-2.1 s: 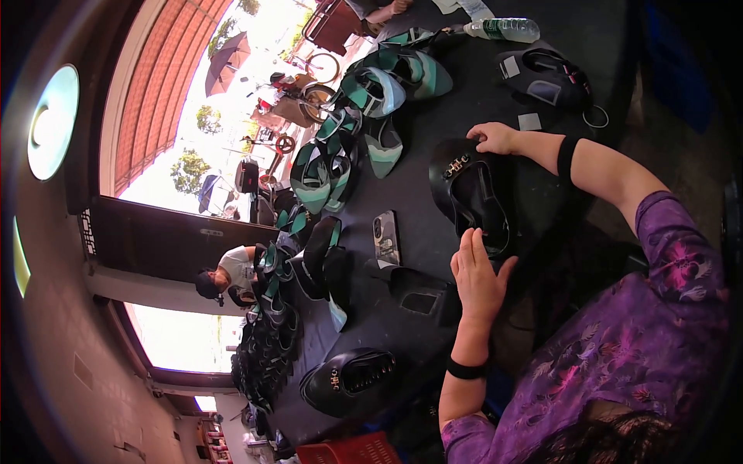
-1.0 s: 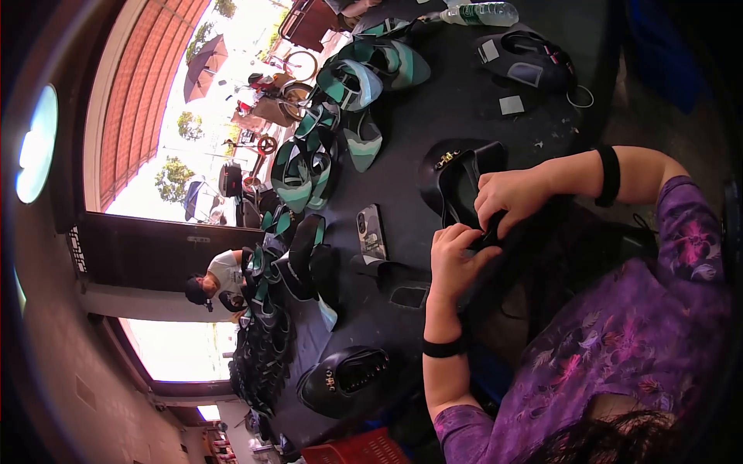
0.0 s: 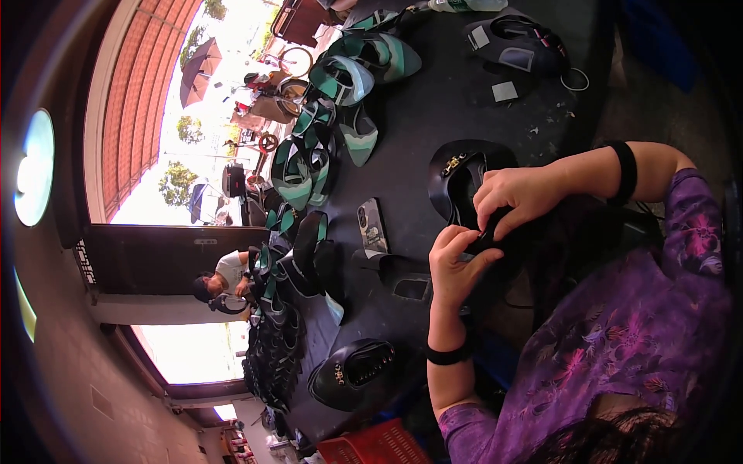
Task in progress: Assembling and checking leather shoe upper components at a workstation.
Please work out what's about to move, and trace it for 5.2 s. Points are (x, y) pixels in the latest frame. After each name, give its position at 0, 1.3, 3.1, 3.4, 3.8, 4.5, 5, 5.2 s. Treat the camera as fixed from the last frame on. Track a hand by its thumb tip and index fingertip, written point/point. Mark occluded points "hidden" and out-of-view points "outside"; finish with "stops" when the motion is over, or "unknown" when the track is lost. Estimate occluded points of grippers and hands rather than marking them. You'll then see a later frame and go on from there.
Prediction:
black leather shoe upper with gold buckle: (471, 191) (468, 189) (481, 208) (480, 209) (480, 210) (486, 217) (488, 222) (491, 222)
left hand: (499, 252)/(479, 232) (497, 247)/(479, 231) (497, 285)/(487, 280) (499, 288)/(489, 280) (500, 286)/(484, 286) (506, 293)/(499, 279) (501, 297)/(499, 286) (491, 282)/(484, 296)
right hand: (500, 242)/(487, 234) (497, 237)/(482, 226) (613, 216)/(605, 213) (594, 235)/(582, 222) (591, 238)/(580, 226) (515, 185)/(502, 200) (497, 209)/(485, 217) (504, 204)/(490, 207)

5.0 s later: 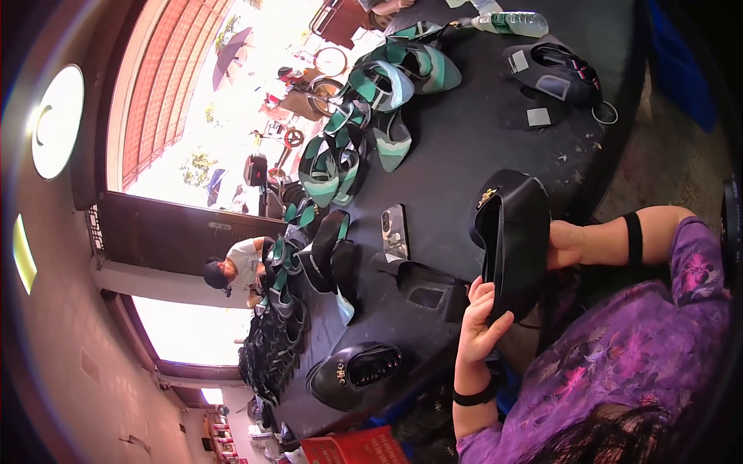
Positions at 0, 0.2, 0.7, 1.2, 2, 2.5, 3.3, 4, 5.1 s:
black leather shoe upper with gold buckle: (511, 241) (514, 242) (524, 239) (522, 242) (497, 215) (501, 209) (511, 210) (521, 200) (508, 217)
left hand: (515, 315)/(514, 304) (506, 299)/(497, 312) (494, 298)/(494, 312) (521, 311)/(510, 322) (542, 295)/(536, 281) (548, 279)/(530, 246) (554, 240)/(545, 225) (509, 222)/(490, 204) (491, 240)/(503, 205)
right hand: (521, 230)/(508, 237) (528, 226)/(514, 227) (560, 230)/(534, 233) (543, 228)/(529, 217) (493, 170)/(488, 167) (561, 279)/(557, 257) (565, 240)/(566, 225) (559, 221)/(543, 207) (553, 230)/(525, 197)

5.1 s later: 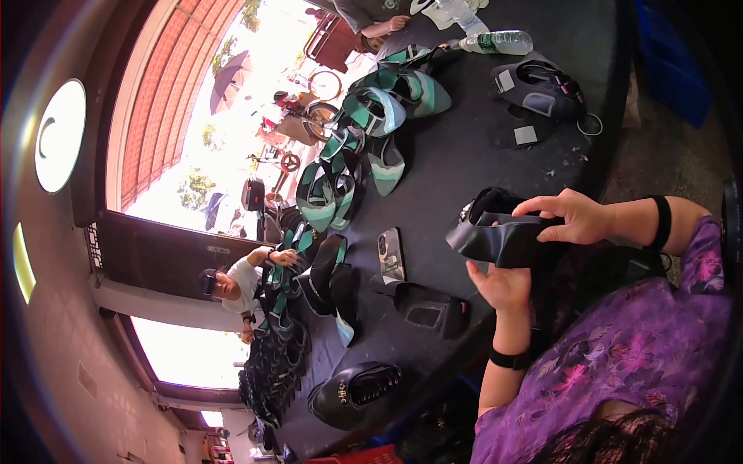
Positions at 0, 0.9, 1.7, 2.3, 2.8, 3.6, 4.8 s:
black leather shoe upper with gold buckle: (499, 234) (490, 231) (485, 238) (464, 248) (488, 245) (480, 267) (494, 226)
left hand: (484, 257)/(494, 223) (496, 248)/(494, 238) (468, 259)/(457, 246) (451, 266)/(444, 244) (461, 280)/(463, 256) (447, 291)/(442, 263) (485, 266)/(494, 239)
right hand: (543, 243)/(514, 214) (546, 254)/(529, 237) (530, 270)/(520, 256) (519, 270)/(507, 246) (517, 216)/(490, 228) (517, 229)/(484, 247) (535, 234)/(514, 238)

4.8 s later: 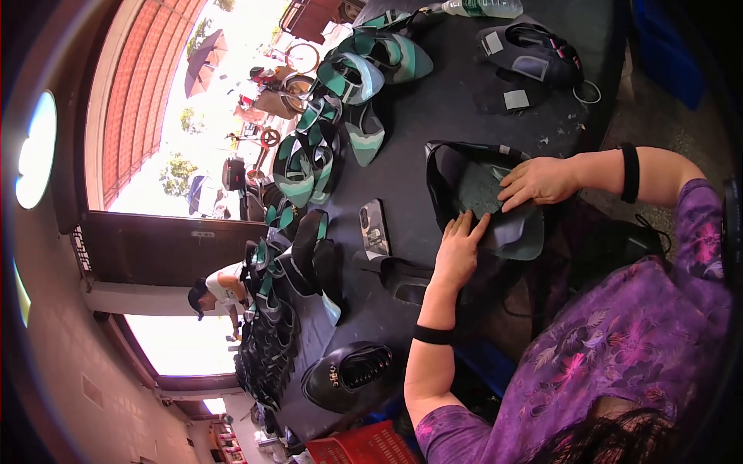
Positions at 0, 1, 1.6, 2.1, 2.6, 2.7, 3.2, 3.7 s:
black leather shoe upper with gold buckle: (482, 200) (479, 198) (478, 205) (477, 203) (470, 206) (472, 182) (481, 186) (475, 194)
left hand: (473, 242)/(482, 214) (486, 251)/(486, 215) (498, 265)/(482, 220) (501, 262)/(481, 218) (503, 269)/(475, 219) (480, 259)/(465, 209) (464, 231)/(463, 214) (462, 252)/(454, 229)
right hand: (527, 208)/(505, 212) (533, 234)/(507, 231) (529, 227)/(504, 228) (532, 231)/(508, 237) (528, 242)/(520, 249) (527, 224)/(526, 227) (549, 187)/(520, 171) (525, 247)/(485, 231)

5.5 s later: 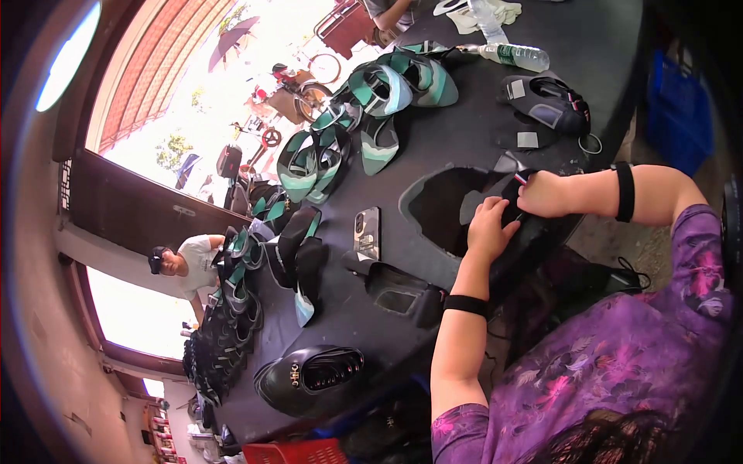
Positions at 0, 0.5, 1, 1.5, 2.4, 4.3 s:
black leather shoe upper with gold buckle: (462, 209) (468, 203) (471, 204) (482, 212) (483, 208) (479, 222)
left hand: (516, 224)/(507, 197) (520, 227)/(512, 194) (526, 233)/(514, 196) (536, 227)/(521, 204) (532, 222)/(527, 198) (367, 208)/(374, 192)
right hand: (533, 208)/(532, 202) (531, 201)/(530, 195) (539, 208)/(535, 201) (539, 198)/(534, 187) (547, 193)/(544, 187) (498, 156)/(486, 164)

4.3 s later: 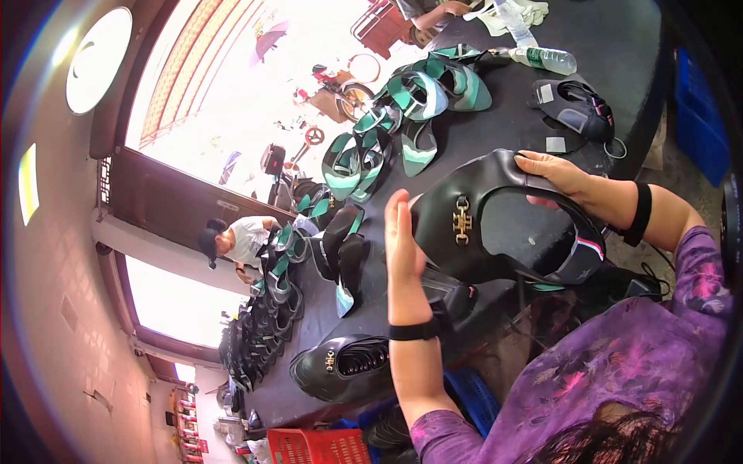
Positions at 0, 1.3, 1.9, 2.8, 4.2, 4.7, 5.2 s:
black leather shoe upper with gold buckle: (502, 220) (440, 254) (344, 337) (357, 339) (338, 355) stops
black leather shoe upper with gold buckle: (349, 271) (349, 271) (349, 271) (349, 271) (350, 265) (333, 256) (464, 232)
left hand: (401, 205)/(409, 191) (401, 264)/(413, 253) (330, 359)/(319, 351) (333, 350)/(325, 346) (357, 290)/(358, 291) (315, 243)/(314, 239) (426, 188)/(425, 177)
right hand: (520, 159)/(510, 167) (522, 296)/(509, 289) (455, 320)/(455, 315) (507, 276)/(500, 274) (558, 178)/(550, 170) (556, 179)/(548, 171) (540, 240)/(518, 214)

